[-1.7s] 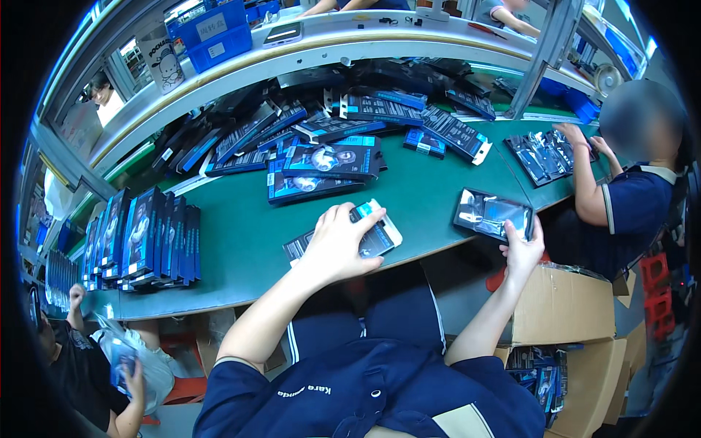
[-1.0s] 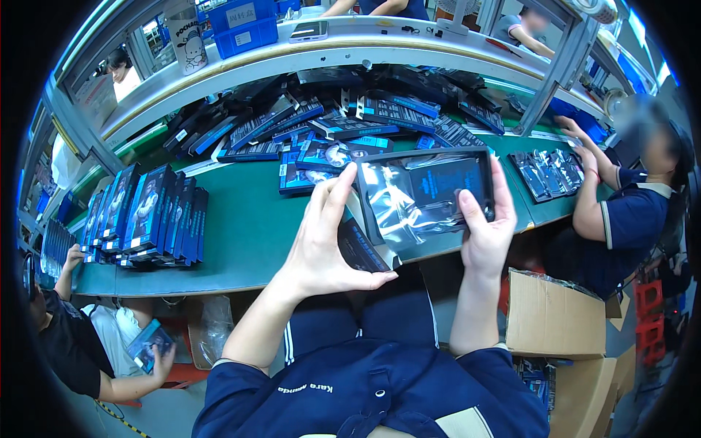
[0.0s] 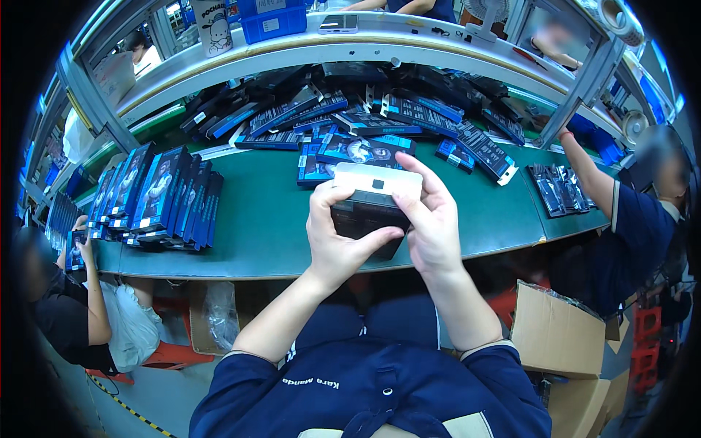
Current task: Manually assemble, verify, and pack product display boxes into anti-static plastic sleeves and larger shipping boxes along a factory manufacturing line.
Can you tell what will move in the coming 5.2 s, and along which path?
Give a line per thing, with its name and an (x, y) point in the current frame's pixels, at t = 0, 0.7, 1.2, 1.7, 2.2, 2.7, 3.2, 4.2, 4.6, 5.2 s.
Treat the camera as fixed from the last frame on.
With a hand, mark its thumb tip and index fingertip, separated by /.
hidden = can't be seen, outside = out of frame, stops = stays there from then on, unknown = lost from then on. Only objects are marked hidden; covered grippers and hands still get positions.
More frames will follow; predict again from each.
blue and black product box: (370, 210) (363, 229) (247, 216) stops
blue and black product box: (365, 150) (365, 150) (355, 171) (405, 243) (362, 231) (368, 235) (362, 232) (380, 235) (366, 217) (367, 207)
black tray in clear sleeve: hidden hidden hidden (544, 188) (522, 229) (448, 211) (450, 216) (418, 183) (368, 203) hidden
blue and black product box: hidden hidden (326, 180) (346, 185) stops
left hand: (389, 226)/(341, 188) (367, 283)/(358, 206) (307, 223)/(279, 188) (377, 270)/(384, 247) (396, 262)/(392, 217) (395, 258)/(390, 193) (391, 267)/(389, 163) (379, 200)/(352, 160) (380, 223)/(336, 183) (355, 197)/(342, 188)
right hand: (396, 189)/(396, 160) (379, 209)/(388, 186) (398, 202)/(391, 178) (546, 193)/(556, 197) (534, 230)/(554, 237) (468, 210)/(473, 193) (488, 200)/(512, 153) (435, 164)/(427, 129) (398, 217)/(380, 168) (385, 203)/(403, 191)

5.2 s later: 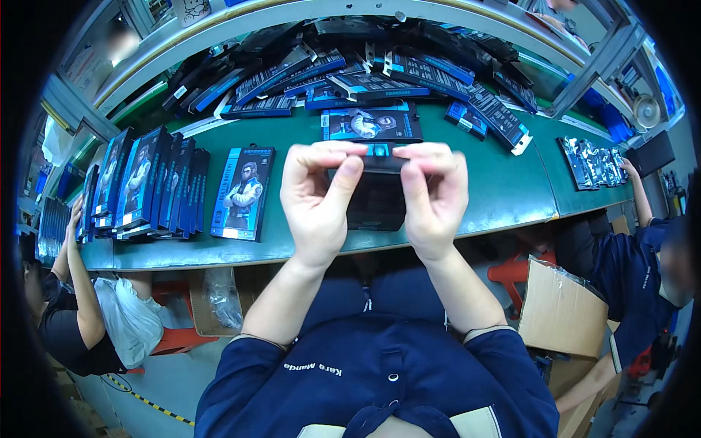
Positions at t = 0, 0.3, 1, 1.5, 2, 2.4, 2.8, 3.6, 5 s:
blue and black product box: (375, 186) (378, 228) (239, 189) (239, 189) (239, 189) (239, 189) (239, 189) (239, 189) hidden
blue and black product box: (348, 161) (348, 161) (406, 242) (360, 200) (410, 195) (398, 227) (398, 216) (376, 185) (225, 190)
black tray in clear sleeve: hidden hidden (574, 163) (549, 182) (471, 182) (478, 185) (488, 173) hidden hidden
blue and black product box: (370, 124) (370, 124) (370, 124) (370, 124) (370, 124) (370, 124) (370, 124) (370, 124) (350, 207)
left hand: (358, 172)/(342, 162) (378, 297)/(371, 200) (359, 262)/(391, 234) (373, 241)/(377, 184) (407, 234)/(400, 159) (407, 259)/(394, 134) (423, 235)/(399, 116) (356, 164)/(320, 136) (350, 246)/(370, 210)
right hand: (394, 177)/(415, 164) (384, 203)/(414, 160) (534, 166)/(548, 166) (559, 196)/(574, 213) (495, 183)/(504, 156) (516, 178)/(549, 143) (484, 160)/(499, 96) (402, 161)/(418, 149) (571, 175)/(576, 180)

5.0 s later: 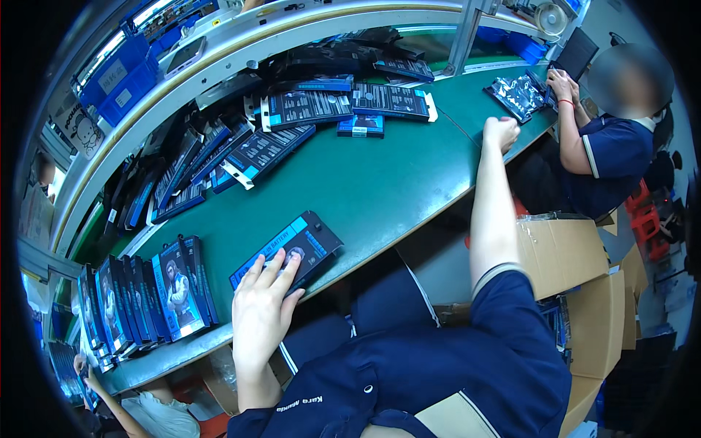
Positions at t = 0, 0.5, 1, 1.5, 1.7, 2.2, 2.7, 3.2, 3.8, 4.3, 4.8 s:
blue and black product box: (287, 258) (274, 270) (293, 259) (326, 278) (322, 278) (317, 257) (297, 242) (288, 248) (167, 287) (169, 295) (169, 295)
black tray in clear sleeve: (507, 101) (485, 111) (488, 145) (399, 214) (404, 187) (346, 221) hidden hidden hidden hidden hidden
blue and black product box: (268, 151) (268, 151) (268, 151) (268, 151) (268, 151) (268, 151) (268, 151) (268, 151) (266, 168) (292, 213) (283, 255)
black tray in clear sleeve: hidden hidden hidden hidden hidden hidden (462, 121) (462, 121) (462, 121) (462, 121) (461, 153)
left hand: (296, 296)/(296, 258) (260, 275)/(247, 247) (331, 260)/(304, 222) (371, 302)/(308, 214) (368, 301)/(290, 207) (373, 253)/(264, 176) (301, 222)/(259, 219) (290, 244)/(259, 222) (211, 284)/(167, 265) (315, 279)/(302, 229) (345, 290)/(319, 235)
right hand: (496, 120)/(503, 121) (493, 123)/(502, 135) (498, 147)/(513, 125) (433, 194)/(436, 148) (443, 185)/(456, 137) (365, 222)/(343, 177) (327, 194)/(319, 185) (312, 240)/(340, 208) (272, 227)/(273, 216) (471, 127)/(481, 127) (467, 162)/(499, 160)

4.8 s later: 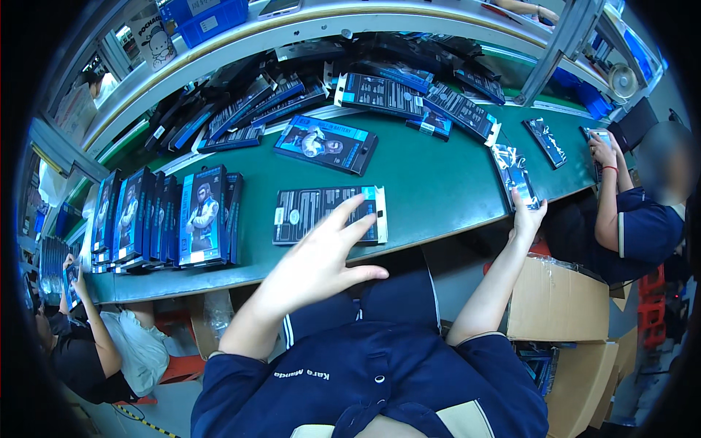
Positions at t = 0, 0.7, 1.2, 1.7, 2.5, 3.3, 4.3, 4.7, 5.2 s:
blue and black product box: (329, 216) (342, 224) (316, 232) (316, 217) (306, 207) (226, 193) (196, 222) stops
black tray in clear sleeve: (515, 178) (408, 206) (380, 216) (358, 185) hidden hidden hidden hidden hidden
blue and black product box: (326, 145) (326, 145) (326, 145) (326, 145) (326, 145) (326, 145) (326, 226) (330, 228) (344, 220)
black tray in clear sleeve: (544, 142) (544, 142) (544, 142) (544, 142) (544, 142) (544, 142) (523, 162) (495, 180) (431, 169)
left hand: (374, 268)/(366, 209) (367, 265)/(342, 172) (357, 262)/(334, 149) (369, 238)/(317, 137) (290, 186)/(260, 174) (272, 234)/(225, 175) (321, 228)/(323, 189) (365, 256)/(367, 197) (378, 267)/(341, 160)
right hand: (514, 190)/(542, 199) (447, 194)/(447, 161) (471, 181)/(490, 114) (396, 177)/(396, 101) (328, 171)/(346, 158) (333, 179)/(340, 133) (533, 169)/(549, 180) (517, 181)/(536, 175) (470, 167)/(478, 149)

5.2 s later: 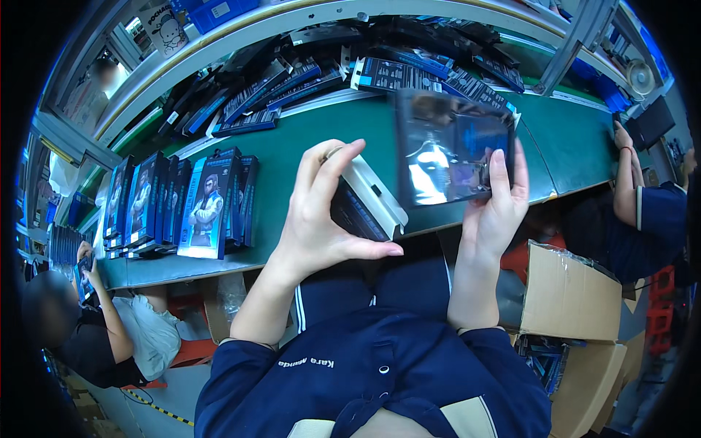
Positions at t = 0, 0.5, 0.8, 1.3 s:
blue and black product box: (361, 203) (346, 174) (345, 180) (338, 184)
black tray in clear sleeve: (455, 148) (307, 162) hidden hidden
left hand: (395, 251)/(360, 139) (408, 215)/(305, 114) (383, 199)/(304, 154) (309, 164)/(293, 157)
right hand: (491, 152)/(499, 134) (378, 181)/(370, 132) (359, 172)/(345, 163) (352, 158)/(378, 145)

